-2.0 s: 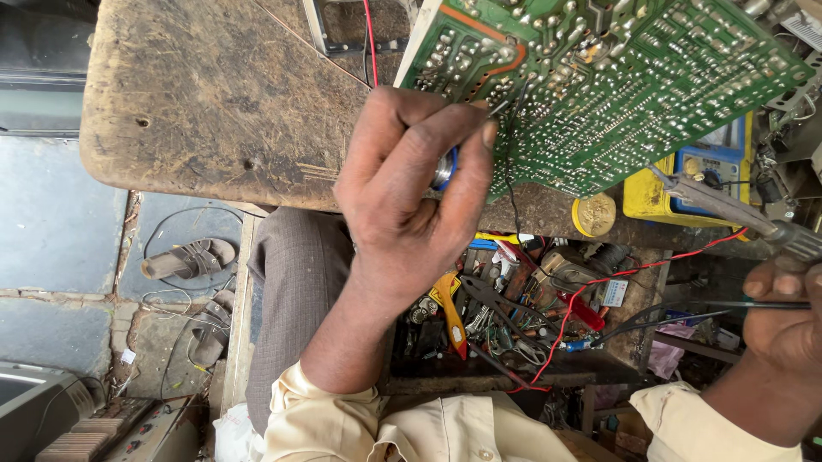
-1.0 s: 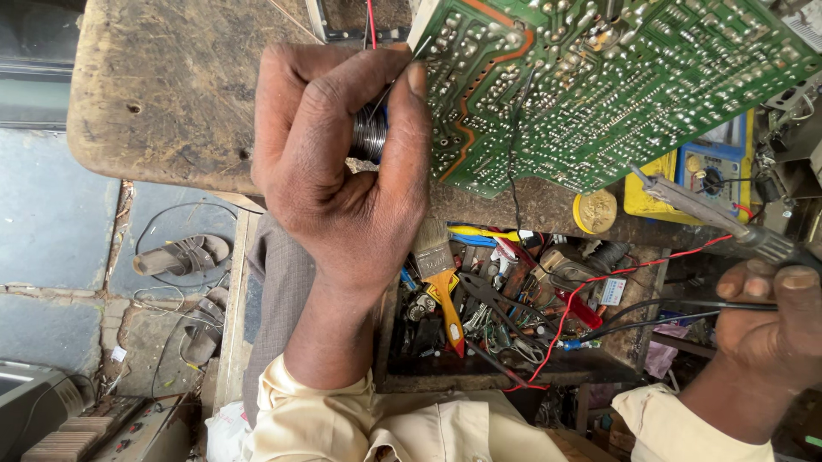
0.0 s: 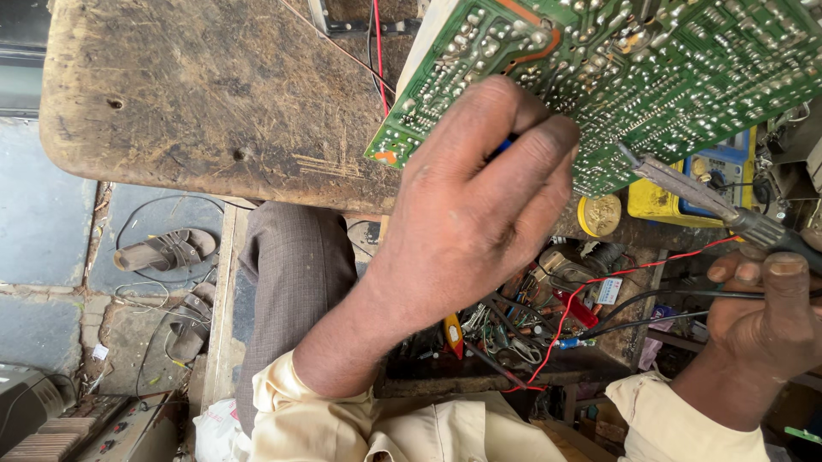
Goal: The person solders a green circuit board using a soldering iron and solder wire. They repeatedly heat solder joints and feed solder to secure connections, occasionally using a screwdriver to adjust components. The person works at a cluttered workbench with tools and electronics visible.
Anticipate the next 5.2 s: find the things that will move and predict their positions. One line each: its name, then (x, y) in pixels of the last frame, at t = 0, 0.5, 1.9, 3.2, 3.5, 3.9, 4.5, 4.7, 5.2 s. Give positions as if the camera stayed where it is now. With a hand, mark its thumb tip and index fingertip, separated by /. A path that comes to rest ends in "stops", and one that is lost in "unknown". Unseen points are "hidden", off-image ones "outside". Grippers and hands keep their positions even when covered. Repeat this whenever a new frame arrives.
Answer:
soldering iron: (745, 223) (743, 223) (741, 219) (741, 219) (741, 220) (753, 231) (788, 254) (805, 227) (774, 256)
blue spool of solder wire: (506, 145) (539, 154) hidden hidden hidden hidden (484, 159) (473, 158) (496, 176)
left hand: (565, 165)/(562, 139) (577, 188)/(587, 149) (571, 189)/(590, 143) (576, 197)/(596, 153) (581, 198)/(597, 151) (587, 182)/(600, 145) (536, 117)/(529, 111) (526, 121)/(522, 118) (546, 138)/(551, 117)
right hand: (776, 274)/(789, 263) (774, 273)/(786, 264) (771, 267)/(775, 257) (773, 269)/(759, 279) (773, 270)/(760, 281) (789, 287)/(773, 294) (814, 340)/(789, 341) (812, 359)/(792, 355) (799, 323)/(779, 323)

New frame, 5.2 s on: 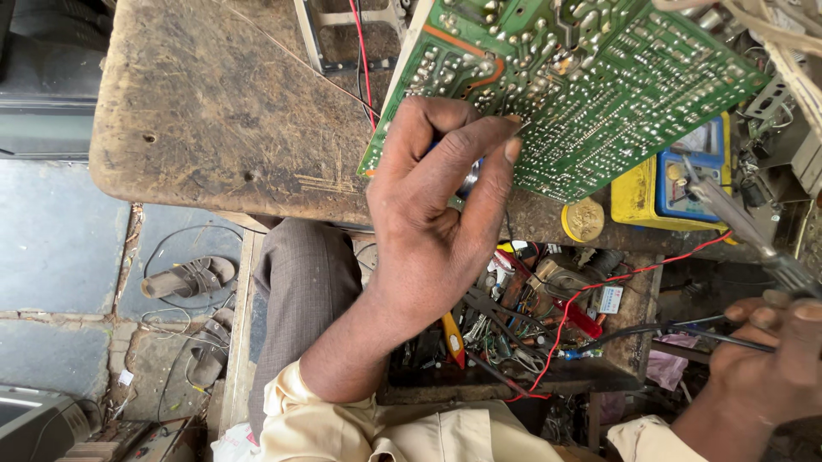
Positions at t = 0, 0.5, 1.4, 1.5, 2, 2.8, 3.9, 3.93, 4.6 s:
soldering iron: (771, 258) (756, 247) (760, 226) (761, 226) (758, 235) (742, 235) (725, 219) (726, 219) (733, 225)
blue spool of solder wire: (470, 177) (490, 177) (502, 123) (493, 135) (513, 162) hidden hidden hidden hidden
left hand: (511, 143)/(511, 125) (532, 141)/(527, 124) (574, 130)/(566, 105) (578, 127)/(569, 106) (570, 158)/(572, 132) (590, 235)/(601, 196) (563, 186)/(572, 149) stops
right hand: (800, 323)/(781, 325) (796, 304)/(785, 313) (798, 290)/(785, 305) (803, 289)/(793, 304) (799, 287)/(785, 300) (778, 284)/(770, 288) (763, 259)/(769, 252) (762, 260)/(770, 252) (767, 281)/(753, 286)

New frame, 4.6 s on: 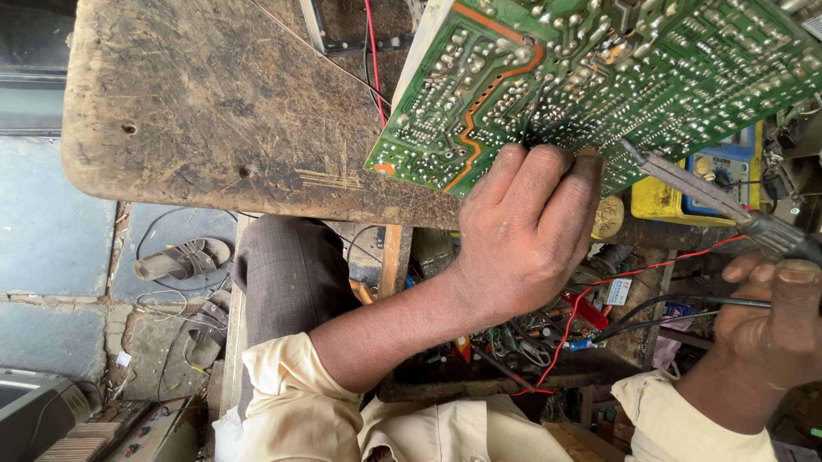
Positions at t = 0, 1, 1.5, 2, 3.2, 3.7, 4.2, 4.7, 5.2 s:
soldering iron: (751, 223) (750, 224) (751, 226) (750, 226) (751, 224) (753, 225) (754, 227) (771, 228) (764, 239)
left hand: (583, 192)/(595, 150) (586, 200)/(596, 162) (585, 201)/(597, 157) (585, 200)/(597, 155) (587, 205)/(599, 161) (587, 202)/(602, 159) (585, 200)/(597, 162) (590, 194)/(599, 162) (590, 169)/(594, 147)
right hand: (785, 283)/(769, 287) (784, 274)/(771, 288) (786, 278)/(768, 290) (787, 278)/(769, 293) (790, 273)/(770, 289) (793, 279)/(773, 296) (789, 280)/(769, 293) (800, 287)/(781, 304) (800, 298)/(786, 311)

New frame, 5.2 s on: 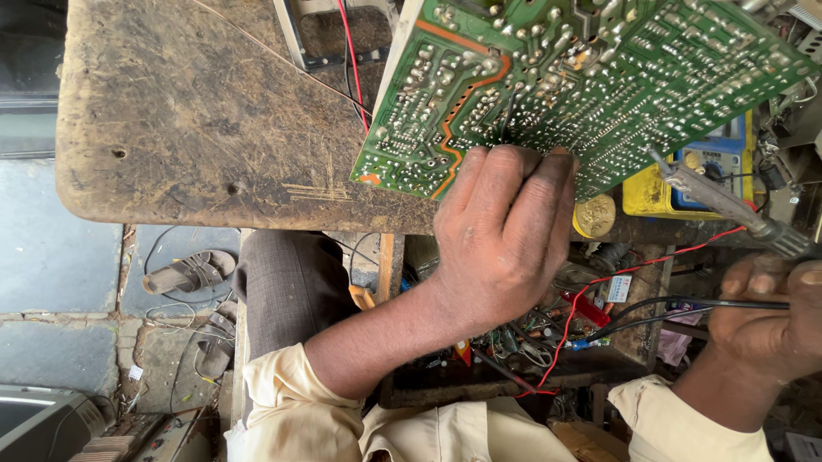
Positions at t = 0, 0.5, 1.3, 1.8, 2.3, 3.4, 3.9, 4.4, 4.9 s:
soldering iron: (763, 228) (755, 232) (728, 237) (695, 242) (688, 245) (719, 215) stops
blue spool of solder wire: hidden hidden hidden hidden (633, 237) hidden (478, 206) hidden hidden
left hand: (566, 171)/(566, 149) (572, 172)/(573, 151) (613, 218)/(626, 195) (672, 229)/(687, 211) (668, 218)/(669, 212) (527, 149)/(532, 134) (511, 137)/(510, 117) (507, 136)/(509, 116) (503, 136)/(508, 115)
right hand: (801, 288)/(787, 301) (792, 286)/(777, 301) (767, 273)/(762, 281) (730, 293)/(708, 300) (703, 285)/(690, 299) (762, 259)/(758, 253) (765, 258)/(774, 245) (762, 256)/(770, 245) (762, 258)/(767, 245)

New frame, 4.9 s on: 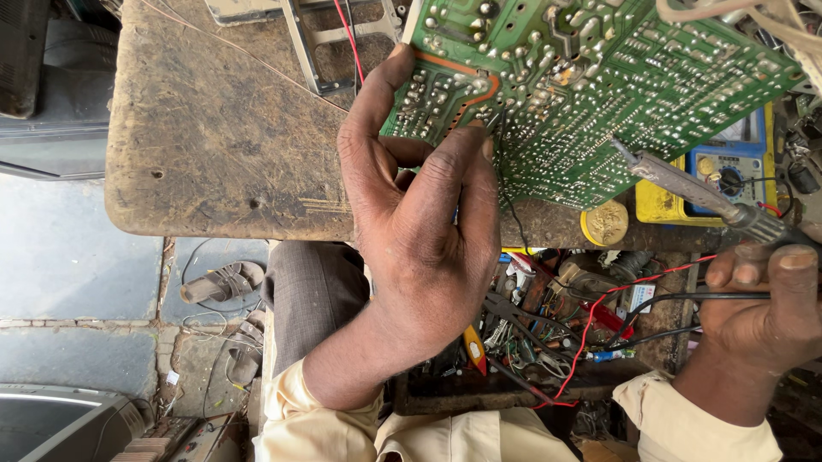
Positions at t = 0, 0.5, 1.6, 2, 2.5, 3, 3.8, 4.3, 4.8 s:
soldering iron: (741, 217) (747, 218) (748, 210) (757, 207) (764, 203) (776, 206) hidden hidden (795, 229)
blue spool of solder wire: hidden hidden (513, 184) (520, 183) (524, 185) (533, 184) hidden hidden hidden
left hand: (479, 148)/(479, 129) (483, 148)/(480, 133) (565, 185)/(568, 159) (564, 189)/(570, 154) (568, 189)/(573, 143) (564, 192)/(572, 145) (617, 274)/(645, 252) (609, 263)/(626, 244) (619, 288)/(664, 245)
right hand: (783, 264)/(789, 251) (789, 265)/(780, 274) (796, 256)/(797, 244) (806, 255)/(794, 279) (815, 257)/(802, 275) (821, 253)/(810, 278) unknown

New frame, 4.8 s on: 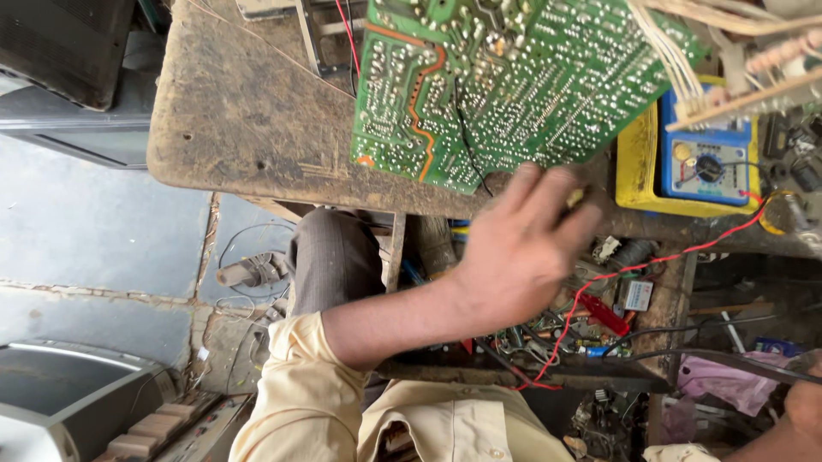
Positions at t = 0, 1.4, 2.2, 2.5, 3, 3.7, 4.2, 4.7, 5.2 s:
soldering iron: (809, 234) (746, 198) (741, 194) (744, 196) (749, 200) (754, 202) (787, 209) (744, 205) (741, 207)
blue spool of solder wire: hidden hidden hidden hidden hidden hidden (451, 119) (344, 103) (339, 103)
left hand: (565, 240)/(597, 194) (511, 118)/(501, 80) (511, 122)/(504, 82) (511, 126)/(504, 86) (512, 124)/(504, 95) (513, 133)/(506, 90) (498, 102)/(481, 77) (376, 43)/(352, 30) (373, 46)/(343, 28)
right hand: outside (787, 240)/(786, 237) (780, 234)/(779, 236) (786, 243)/(778, 251) (790, 250)/(784, 258) (792, 255)/(780, 276) (819, 262)/(796, 277) (786, 250)/(786, 252) (779, 260)/(756, 272)

